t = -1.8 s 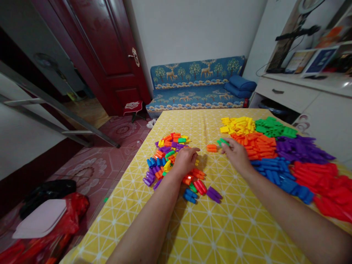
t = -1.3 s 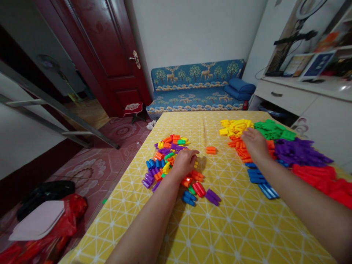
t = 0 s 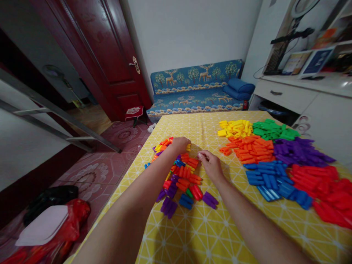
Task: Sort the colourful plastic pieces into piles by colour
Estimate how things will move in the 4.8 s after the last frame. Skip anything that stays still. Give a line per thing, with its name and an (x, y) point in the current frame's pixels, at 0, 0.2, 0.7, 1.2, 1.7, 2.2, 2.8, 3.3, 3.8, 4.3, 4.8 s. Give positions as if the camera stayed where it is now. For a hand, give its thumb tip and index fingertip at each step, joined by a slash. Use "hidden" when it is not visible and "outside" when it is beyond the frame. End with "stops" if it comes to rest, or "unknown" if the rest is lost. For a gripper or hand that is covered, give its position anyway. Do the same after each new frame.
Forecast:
yellow plastic piece: hidden hidden hidden hidden hidden (194, 159) (202, 156) (208, 151) (211, 148) hidden hidden
yellow plastic piece: hidden hidden hidden (190, 163) (191, 161) (186, 155) (187, 157) (185, 153) (187, 155) (187, 155) (193, 155)
left hand: (186, 151)/(190, 147) (188, 154)/(193, 150) (183, 154)/(188, 146) (191, 175)/(196, 157) (194, 170)/(196, 158) (191, 156)/(193, 152) (194, 158)/(195, 155) (189, 154)/(190, 147) (196, 159)/(191, 149) (192, 159)/(191, 150) (194, 158)/(192, 153)
right hand: (199, 154)/(197, 154) (198, 155)/(197, 152) (198, 156)/(197, 151) (199, 163)/(195, 153) (200, 166)/(194, 153) (193, 164)/(193, 149) (199, 158)/(197, 147) (206, 152)/(208, 144) (210, 150)/(211, 145) unknown

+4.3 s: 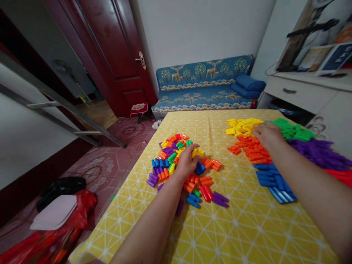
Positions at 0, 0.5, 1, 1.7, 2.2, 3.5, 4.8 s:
yellow plastic piece: (195, 153) (201, 153) (202, 159) (256, 118) hidden hidden hidden
left hand: (200, 157)/(199, 148) (202, 155)/(200, 151) (198, 150)/(200, 144) (212, 175)/(209, 162) (199, 160)/(204, 152) (200, 156)/(203, 152) (199, 157)/(204, 153)

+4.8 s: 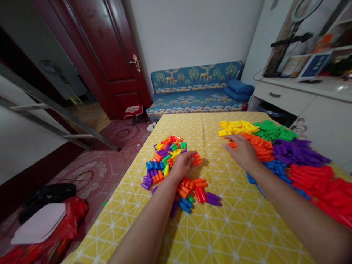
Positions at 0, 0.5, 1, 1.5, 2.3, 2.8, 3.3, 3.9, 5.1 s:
orange plastic piece: (196, 160) (201, 165) (232, 146) hidden hidden hidden hidden hidden hidden
red plastic piece: (201, 194) (201, 194) (201, 194) (201, 194) (201, 194) (197, 190) (203, 151) hidden (205, 154)
purple plastic piece: hidden hidden hidden hidden hidden hidden hidden (189, 155) (283, 126)
left hand: (193, 158)/(198, 154) (196, 160)/(199, 162) (197, 159)/(199, 160) (197, 159)/(199, 161) (188, 149)/(192, 148) (180, 145)/(187, 144) (182, 151)/(186, 146) (186, 158)/(190, 152) (193, 154)/(194, 149)
right hand: (224, 145)/(223, 139) (199, 167)/(199, 154) (236, 145)/(239, 146) (216, 149)/(221, 142) (200, 162)/(199, 156) (190, 214)/(183, 187) (203, 154)/(202, 143) (197, 157)/(190, 151) (275, 125)/(278, 125)

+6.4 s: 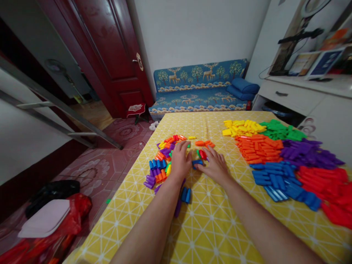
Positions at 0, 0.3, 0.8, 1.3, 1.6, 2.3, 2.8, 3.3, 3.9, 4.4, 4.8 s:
orange plastic piece: (210, 144) (209, 144) (202, 155) (204, 158) (231, 145) hidden hidden hidden hidden hidden hidden
orange plastic piece: (200, 143) (200, 143) (200, 143) (200, 143) (200, 143) (195, 145) (203, 156) (209, 161) (263, 149) hidden hidden
orange plastic piece: hidden hidden hidden (206, 171) (206, 171) (206, 171) (206, 171) (206, 171) (206, 171) (206, 162) (214, 153)
left hand: (190, 153)/(192, 143) (197, 158)/(198, 147) (198, 161)/(196, 145) (194, 160)/(198, 156) (195, 159)/(198, 157) (190, 158)/(193, 147) (201, 162)/(202, 153) (200, 161)/(207, 161) (201, 161)/(203, 161) (203, 165)/(201, 166) (200, 167)/(205, 163)
right hand: (196, 163)/(202, 148) (204, 149)/(209, 136) (201, 157)/(197, 155) (201, 160)/(202, 156) (234, 141)/(235, 145) (197, 156)/(191, 148) (203, 160)/(204, 153) (204, 163)/(201, 159) (254, 143)/(264, 141) (207, 167)/(204, 162) (214, 153)/(213, 150)

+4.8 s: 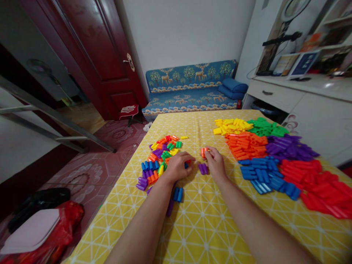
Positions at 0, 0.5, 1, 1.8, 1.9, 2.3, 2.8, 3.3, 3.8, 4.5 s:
orange plastic piece: (205, 152) (263, 137) hidden hidden hidden hidden hidden hidden hidden hidden
heap of mixed-colour plastic pieces: (161, 163) (161, 163) (161, 163) (161, 163) (161, 163) (167, 164) (175, 164) (178, 164) (176, 166) (185, 146)
left hand: (192, 166)/(196, 161) (191, 163)/(195, 162) (192, 163)/(195, 162) (165, 136)/(176, 139) (164, 133)/(172, 134) (163, 143)/(162, 140) (186, 139)/(185, 136) (188, 139)/(186, 135) (151, 233)/(151, 178) (190, 162)/(189, 149)
right hand: (205, 152)/(205, 148) (258, 138)/(258, 133) (256, 125)/(261, 131) (199, 156)/(195, 152) (198, 156)/(195, 153) (199, 155)/(195, 154) (203, 154)/(197, 152) (204, 153)/(198, 152) (201, 154)/(198, 151) (204, 153)/(201, 148)

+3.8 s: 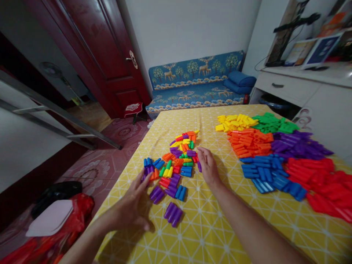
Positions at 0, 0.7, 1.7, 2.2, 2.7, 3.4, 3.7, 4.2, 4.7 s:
heap of mixed-colour plastic pieces: (174, 163) (182, 143) (175, 147) stops
blue plastic piece: hidden hidden (198, 160) (193, 157) (195, 157) (271, 156) hidden hidden hidden
blue plastic piece: hidden (157, 154) (157, 154) (157, 154) (157, 154) (155, 153) (164, 148) (168, 154) (165, 153)
left hand: (150, 226)/(151, 174) (190, 159)/(189, 146) (185, 158)/(187, 159) (193, 164)/(192, 153) (188, 159)/(189, 155) (176, 152)/(177, 146) (167, 152)/(165, 143) (175, 151)/(175, 150) (170, 146)/(173, 153)
right hand: (200, 151)/(198, 148) (203, 150)/(201, 145) (195, 162)/(193, 149) (194, 156)/(193, 152) (197, 158)/(198, 149) (257, 152)/(260, 150) (194, 179)/(195, 156) (185, 167)/(189, 152) (195, 159)/(196, 156)

